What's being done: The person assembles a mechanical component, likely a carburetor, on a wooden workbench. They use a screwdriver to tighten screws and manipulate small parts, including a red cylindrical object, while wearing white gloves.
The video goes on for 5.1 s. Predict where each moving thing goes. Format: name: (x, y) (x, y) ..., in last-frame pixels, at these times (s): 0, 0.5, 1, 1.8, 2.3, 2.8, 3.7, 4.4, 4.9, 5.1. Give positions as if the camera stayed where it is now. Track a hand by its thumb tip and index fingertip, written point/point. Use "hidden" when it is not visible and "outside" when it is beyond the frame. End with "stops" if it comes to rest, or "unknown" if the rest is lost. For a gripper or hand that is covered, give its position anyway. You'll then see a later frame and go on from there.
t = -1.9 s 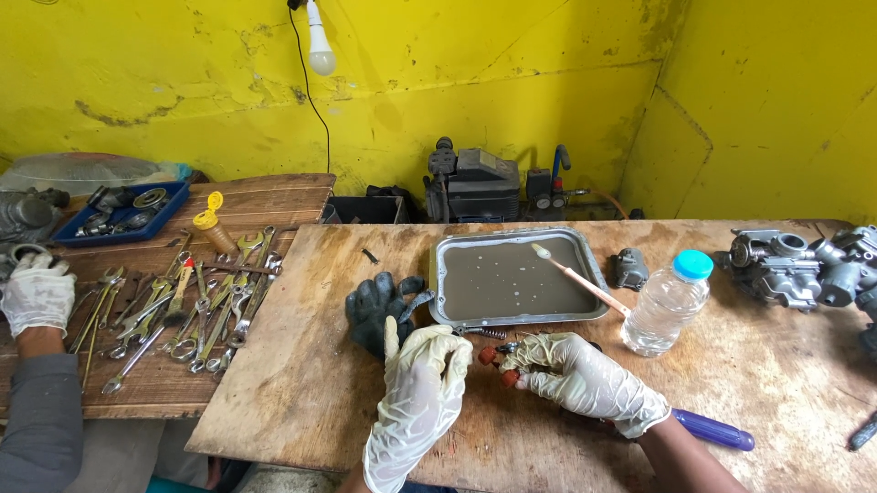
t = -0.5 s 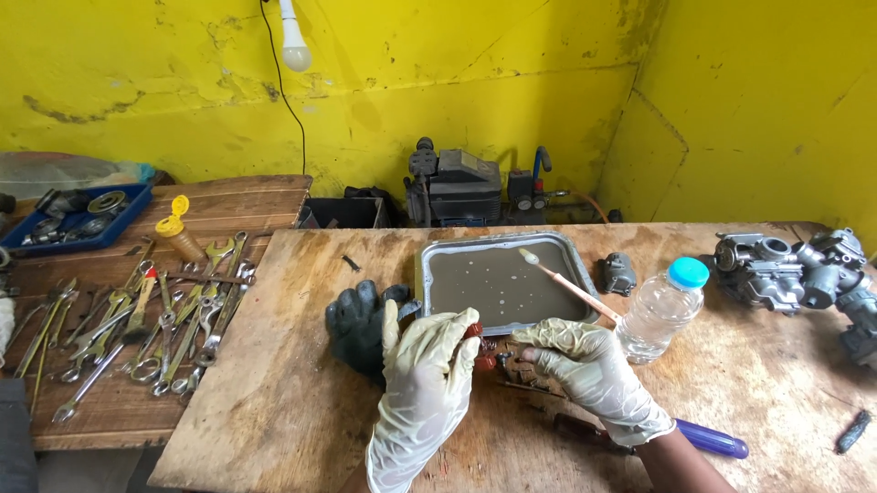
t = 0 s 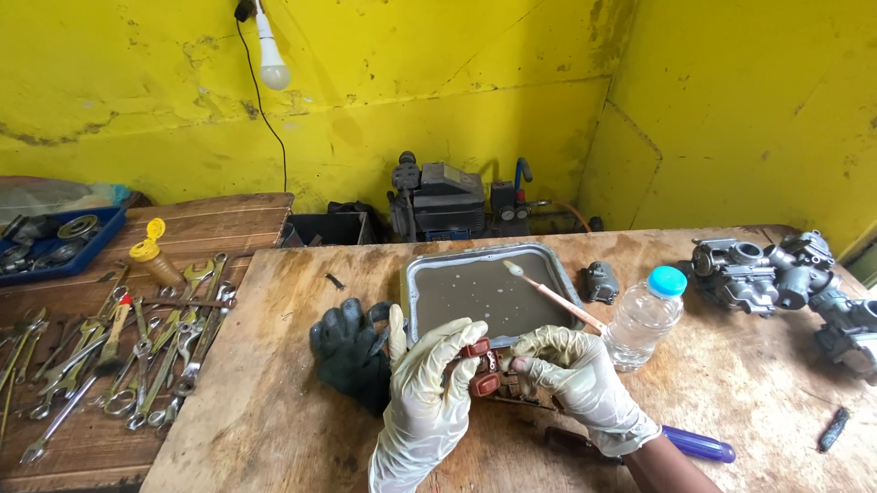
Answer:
red-brown carburetor float: (484, 367) (488, 375) (487, 378) (489, 381) (490, 382) (489, 383) (490, 384) (491, 388) (486, 388) (483, 385)
left hand: (470, 354)/(477, 332) (471, 366)/(480, 339) (470, 373)/(478, 344) (475, 372)/(482, 347) (476, 374)/(484, 349) (473, 375)/(481, 349) (477, 375)/(481, 350) (478, 380)/(485, 351) (478, 377)/(483, 351) (469, 376)/(475, 350)
right hand: (514, 362)/(516, 361) (508, 370)/(511, 373) (506, 372)/(510, 384) (504, 376)/(509, 379) (504, 378)/(508, 387) (503, 377)/(507, 386) (505, 379)/(516, 392) (503, 381)/(507, 387) (500, 387)/(500, 382) (500, 393)/(496, 377)

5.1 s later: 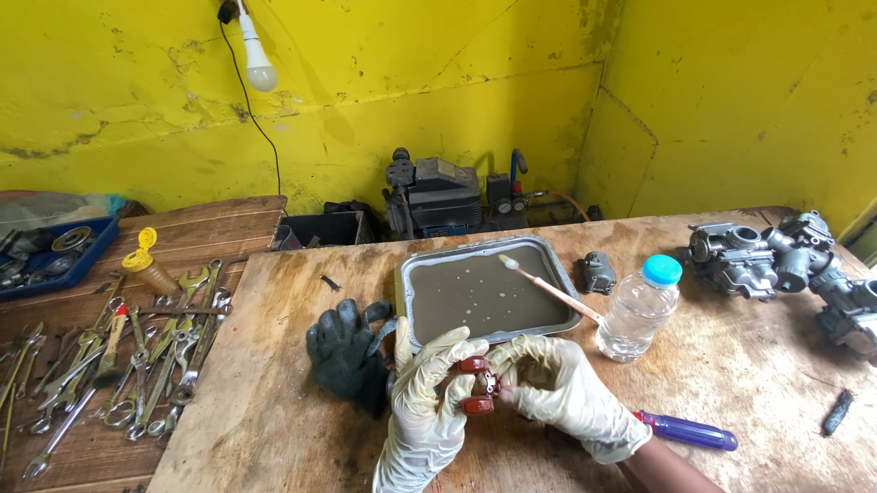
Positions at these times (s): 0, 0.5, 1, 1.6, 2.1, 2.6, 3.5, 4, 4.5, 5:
red-brown carburetor float: (478, 385) (471, 385) (478, 393) (481, 395) (468, 392) (425, 377) (418, 375) (418, 372) (416, 379) (412, 384)
left hand: (463, 376)/(469, 349) (457, 379)/(457, 350) (487, 381)/(489, 366) (470, 378)/(474, 379) (485, 382)/(480, 382) (414, 370)/(438, 366) (411, 397)/(429, 363) (413, 383)/(429, 365) (411, 389)/(426, 370) (408, 401)/(423, 378)
right hand: (497, 392)/(493, 375) (489, 389)/(485, 372) (496, 387)/(497, 385) (494, 390)/(500, 390) (485, 385)/(478, 381) (446, 373)/(444, 377) (439, 368)/(439, 371) (439, 364)/(443, 381) (435, 370)/(428, 367) (443, 375)/(427, 374)

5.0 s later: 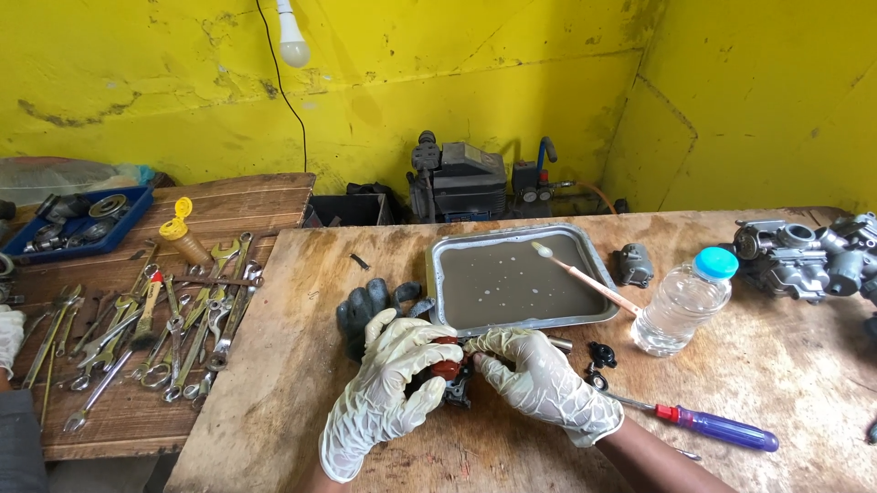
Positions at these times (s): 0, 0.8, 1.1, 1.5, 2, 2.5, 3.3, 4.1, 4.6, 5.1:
left hand: (443, 379)/(459, 358) (447, 384)/(463, 356) (447, 384)/(463, 356) (442, 383)/(464, 360) (446, 388)/(459, 345) (446, 388)/(460, 345) (452, 375)/(466, 346) (459, 382)/(468, 341) (445, 373)/(463, 338) (449, 374)/(459, 339)
right hand: (477, 357)/(460, 355) (479, 360)/(465, 346) (478, 362)/(464, 348) (480, 362)/(466, 348) (483, 365)/(467, 348) (486, 368)/(464, 352) (474, 369)/(465, 351) (496, 368)/(459, 355) stops

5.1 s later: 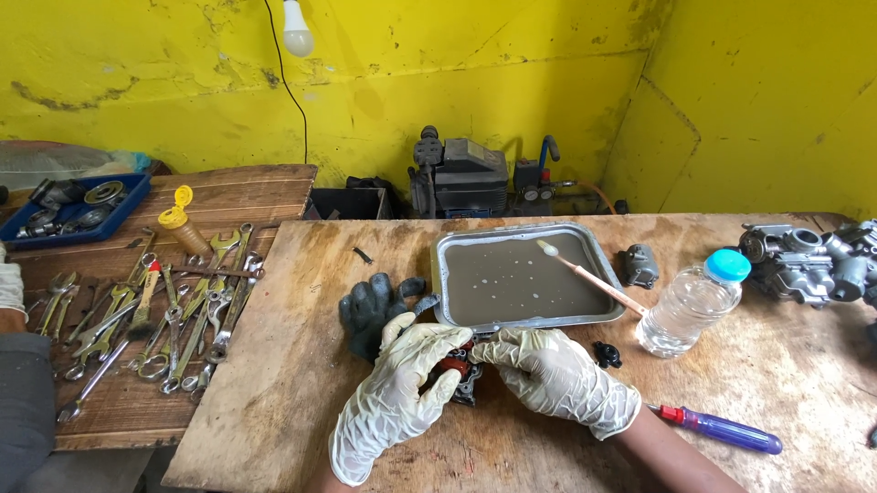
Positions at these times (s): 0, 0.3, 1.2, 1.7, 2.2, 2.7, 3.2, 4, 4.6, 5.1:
left hand: (457, 369)/(469, 335) (456, 373)/(467, 336) (456, 386)/(463, 327) (459, 377)/(465, 339) (460, 379)/(469, 347) (459, 377)/(468, 343) (465, 377)/(475, 348) (466, 377)/(474, 344) (465, 376)/(476, 351) (466, 375)/(479, 362)
right hand: (506, 362)/(470, 353) (506, 362)/(469, 353) (516, 373)/(470, 348) (519, 374)/(470, 351) (520, 375)/(469, 350) (523, 382)/(473, 349) (518, 386)/(471, 350) (505, 378)/(484, 337) (536, 346)/(529, 316) (509, 376)/(485, 353)

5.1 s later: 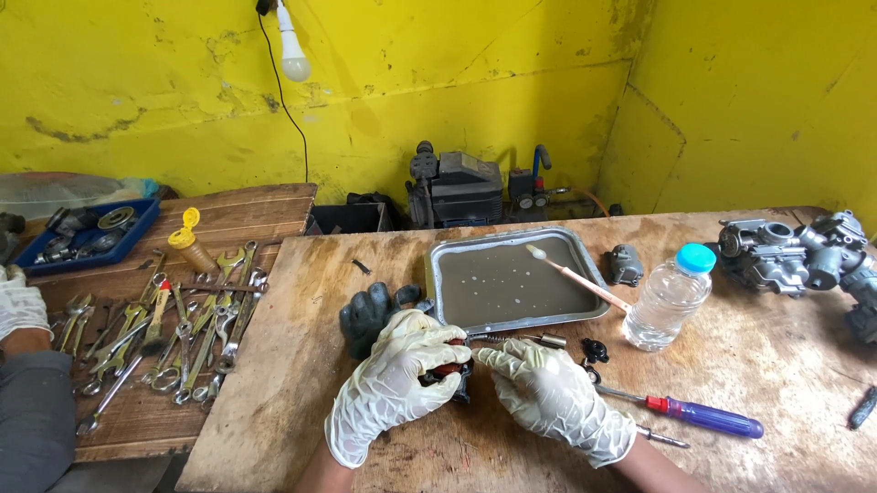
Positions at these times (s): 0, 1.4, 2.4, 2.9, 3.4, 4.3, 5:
thin metal float pin: (530, 378) (530, 378) hidden hidden (476, 392) (466, 387) (463, 385)
right hand: (500, 372)/(476, 350) (547, 354)/(559, 359) (489, 390)/(491, 401) (475, 382)/(482, 389) (469, 395)/(463, 385) stops

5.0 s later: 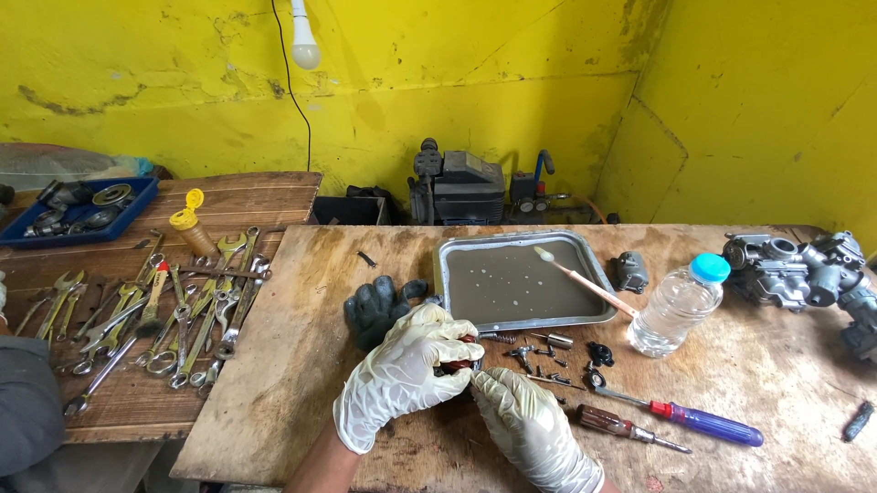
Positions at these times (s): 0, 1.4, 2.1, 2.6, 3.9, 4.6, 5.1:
right hand: (480, 393)/(478, 373) (472, 384)/(480, 362) (471, 379)/(477, 349) (469, 379)/(472, 342) (466, 383)/(468, 336) (469, 385)/(479, 363) (471, 381)/(480, 371)

